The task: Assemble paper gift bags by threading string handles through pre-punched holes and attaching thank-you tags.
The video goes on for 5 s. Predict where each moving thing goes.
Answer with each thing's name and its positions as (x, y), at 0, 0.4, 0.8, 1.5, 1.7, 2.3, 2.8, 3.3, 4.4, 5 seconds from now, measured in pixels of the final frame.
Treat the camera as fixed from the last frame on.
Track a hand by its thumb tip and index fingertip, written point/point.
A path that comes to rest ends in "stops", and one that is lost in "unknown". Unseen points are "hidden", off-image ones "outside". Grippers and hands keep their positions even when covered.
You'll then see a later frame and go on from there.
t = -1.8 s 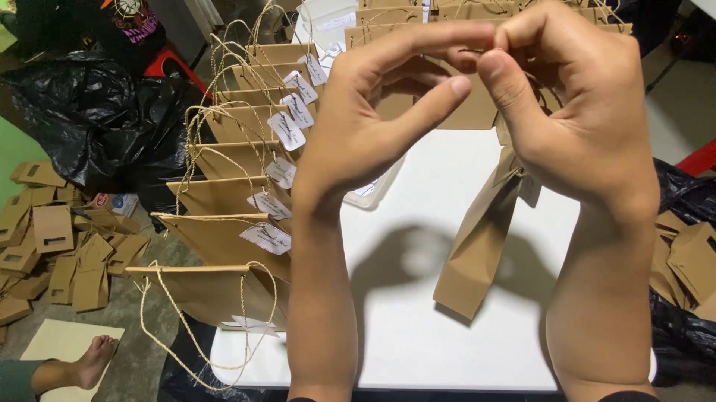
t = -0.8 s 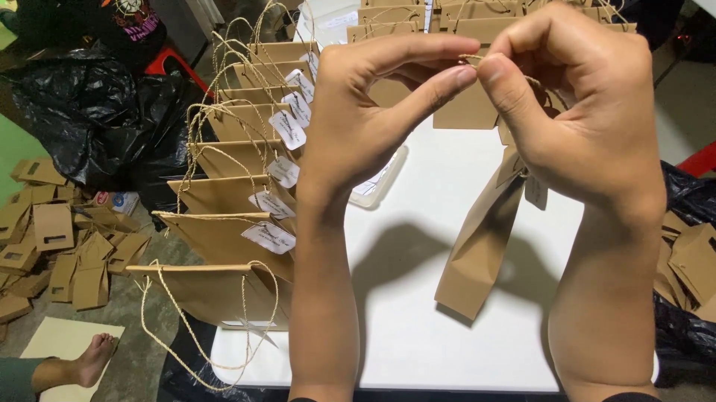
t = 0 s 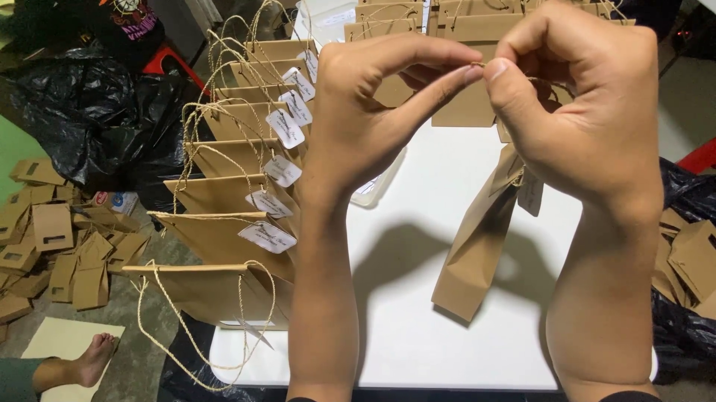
brown paper gift bag with tag: (478, 240) (478, 240) (476, 242) (477, 237) (475, 240) (465, 237) (470, 232) (470, 226) (472, 244) (503, 252)
twine string handle: (481, 65) (494, 74) (503, 103) (491, 81) (493, 74) (487, 68) (488, 72) (524, 134) (496, 79) (518, 91)
left hand: (482, 75)/(481, 66) (490, 88)/(492, 73) (498, 105)/(501, 85) (479, 75)/(474, 74) (471, 57)/(465, 62) (450, 24)/(445, 36) (463, 35)/(462, 36) (506, 56)/(508, 44) (496, 96)/(438, 9) (523, 113)/outside
right hand: (492, 55)/(507, 88) (504, 70)/(516, 102) (503, 86)/(520, 124) (493, 83)/(488, 99) (489, 91)/(482, 102) (494, 92)/(470, 101) (479, 108)/(471, 135) (512, 57)/(508, 66) (496, 76)/(505, 68) (522, 95)/(538, 97)

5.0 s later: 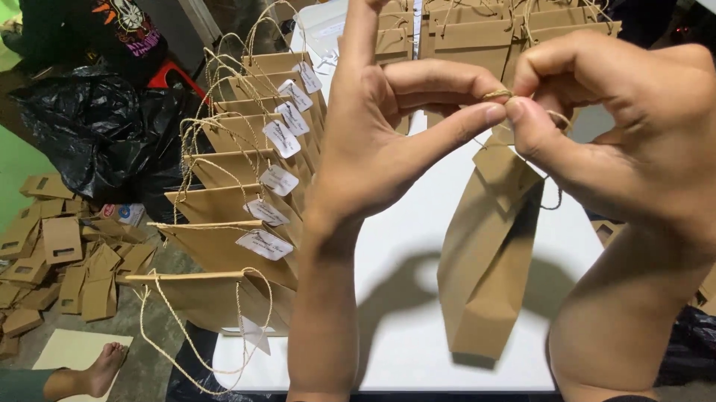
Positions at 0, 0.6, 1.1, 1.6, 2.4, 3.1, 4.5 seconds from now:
brown paper gift bag with tag: (492, 251) (489, 253) (492, 248) (479, 220) (485, 238) (507, 244) (458, 244)
twine string handle: (500, 95) (508, 70) (508, 77) (486, 69) (489, 67) (493, 84) (500, 41)
left hand: (504, 116)/outside (486, 70)/(475, 10) (496, 92)/(502, 59) (470, 68)/(470, 76) (493, 83)/(503, 18) (486, 86)/(482, 84) (517, 179)/(482, 180)
right hand: (506, 98)/(521, 99) (513, 59)/(530, 67) (509, 62)/(523, 71) (498, 65)/(518, 38) (500, 65)/(515, 53) (502, 70)/(537, 62) (536, 26)/(549, 25)

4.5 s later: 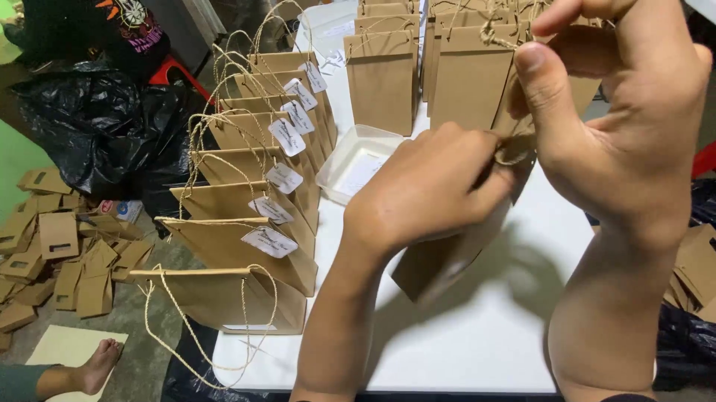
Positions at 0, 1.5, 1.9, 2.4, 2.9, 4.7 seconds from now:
brown paper gift bag with tag: (459, 243) (465, 174) (460, 176) (461, 189) (461, 194) (501, 195)
twine string handle: (503, 42) (555, 59) (536, 78) (539, 93) (584, 75) (555, 59)
left hand: (518, 180)/(483, 181) (468, 120)/(465, 60) (468, 126)/(460, 96) (483, 139)/(474, 105) (486, 148)/(485, 91) (506, 145)/(477, 142)
right hand: (540, 28)/(553, 28) (672, 38)/(658, 57) (591, 49)/(580, 54) (617, 21)/(596, 45) outside/(665, 37) outside/(671, 14)

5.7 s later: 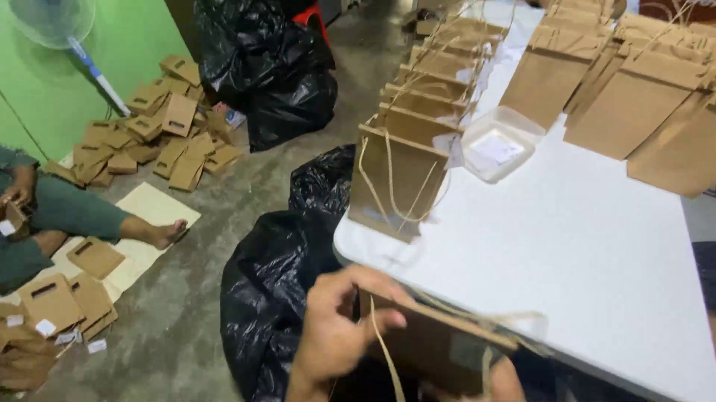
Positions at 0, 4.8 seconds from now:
brown paper gift bag with tag: (396, 184) (374, 203)
left hand: (405, 317)/(398, 297) (394, 123)/(431, 85)

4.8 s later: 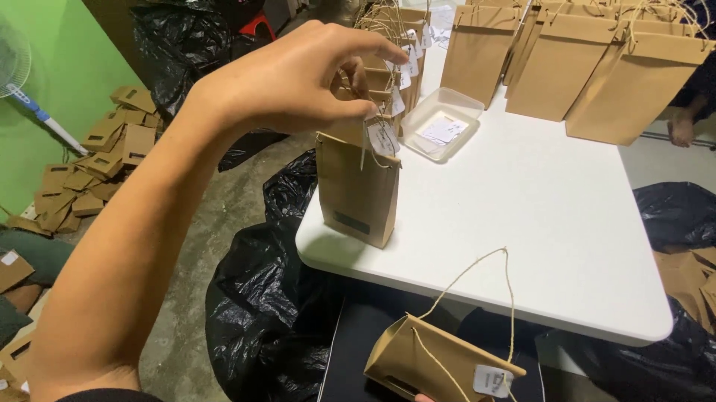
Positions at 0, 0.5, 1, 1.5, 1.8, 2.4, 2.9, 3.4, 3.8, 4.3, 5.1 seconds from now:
brown paper gift bag with tag: hidden (519, 336) (563, 247) (557, 226) (562, 225) (571, 224) (571, 225) (569, 223) (572, 222) (472, 313) (343, 220)
twine string handle: hidden (636, 238) (669, 147) (655, 127) (661, 125) (665, 127) (672, 126) (665, 126) (668, 128) (463, 326) (343, 242)
brown paper gift bag with tag: (358, 192) (350, 201) (355, 194) (370, 195) (362, 195) (332, 171) (357, 186) (342, 179) (339, 167) stops
left hand: (372, 108)/(406, 66) (376, 93)/(387, 89) (394, 89)/(384, 83) (404, 104)/(393, 100) (413, 118)/(391, 117) (380, 57)/(376, 50) (389, 67)/(384, 63) (392, 82)/(389, 74) (393, 72)/(379, 31) (239, 217)/(240, 178) (336, 244)/(304, 206)

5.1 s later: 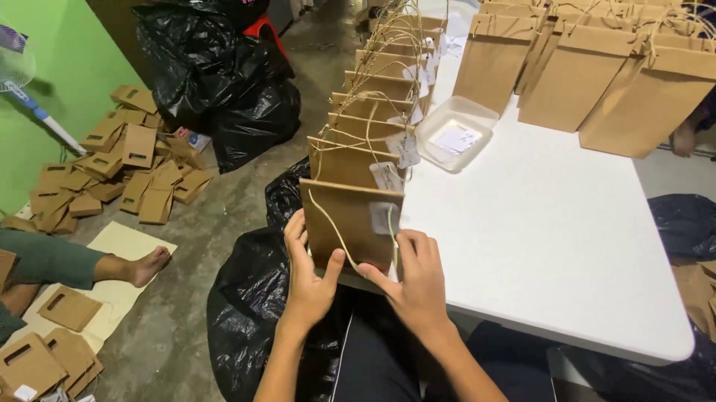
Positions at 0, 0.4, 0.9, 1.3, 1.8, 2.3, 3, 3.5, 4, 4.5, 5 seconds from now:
brown paper gift bag with tag: (350, 229) (357, 232) (373, 215) (376, 195) (384, 199) (383, 209) (383, 209) (383, 209) (383, 209) (366, 316) (367, 279)
twine string handle: (345, 248) (340, 270) (348, 248) (353, 229) (361, 248) (316, 297) (316, 297) (316, 297) (316, 297) (344, 333) (349, 270)
brown paper gift bag with tag: (349, 168) (349, 168) (383, 162) (385, 141) (400, 139) (400, 139) (400, 139) (400, 139) (400, 139) (400, 139) (378, 217)
brown paper gift bag with tag: (364, 134) (364, 134) (364, 134) (388, 117) (403, 114) (403, 114) (403, 114) (403, 114) (403, 114) (403, 114) (383, 186)
brown paper gift bag with tag: (369, 109) (369, 109) (369, 109) (388, 97) (400, 100) (400, 100) (384, 119) (381, 120) (385, 145) (385, 145) (378, 138)
left hand: (339, 250)/(306, 211) (362, 264)/(290, 192) (372, 267)/(337, 188) (377, 250)/(342, 174) (380, 256)/(341, 175) (297, 128)/(334, 117) (330, 91)/(359, 90) (334, 79)/(363, 77) (269, 186)/(316, 156) (354, 372)/(301, 242) (380, 334)/(344, 246)
right hand: (361, 266)/(391, 231) (353, 280)/(419, 207) (366, 269)/(415, 196) (367, 252)/(416, 179) (500, 115)/(489, 95) (507, 39)/(500, 44) (474, 40)/(456, 50) (471, 40)/(427, 48) (546, 187)/(507, 151) (370, 365)/(428, 265) (358, 341)/(418, 253)

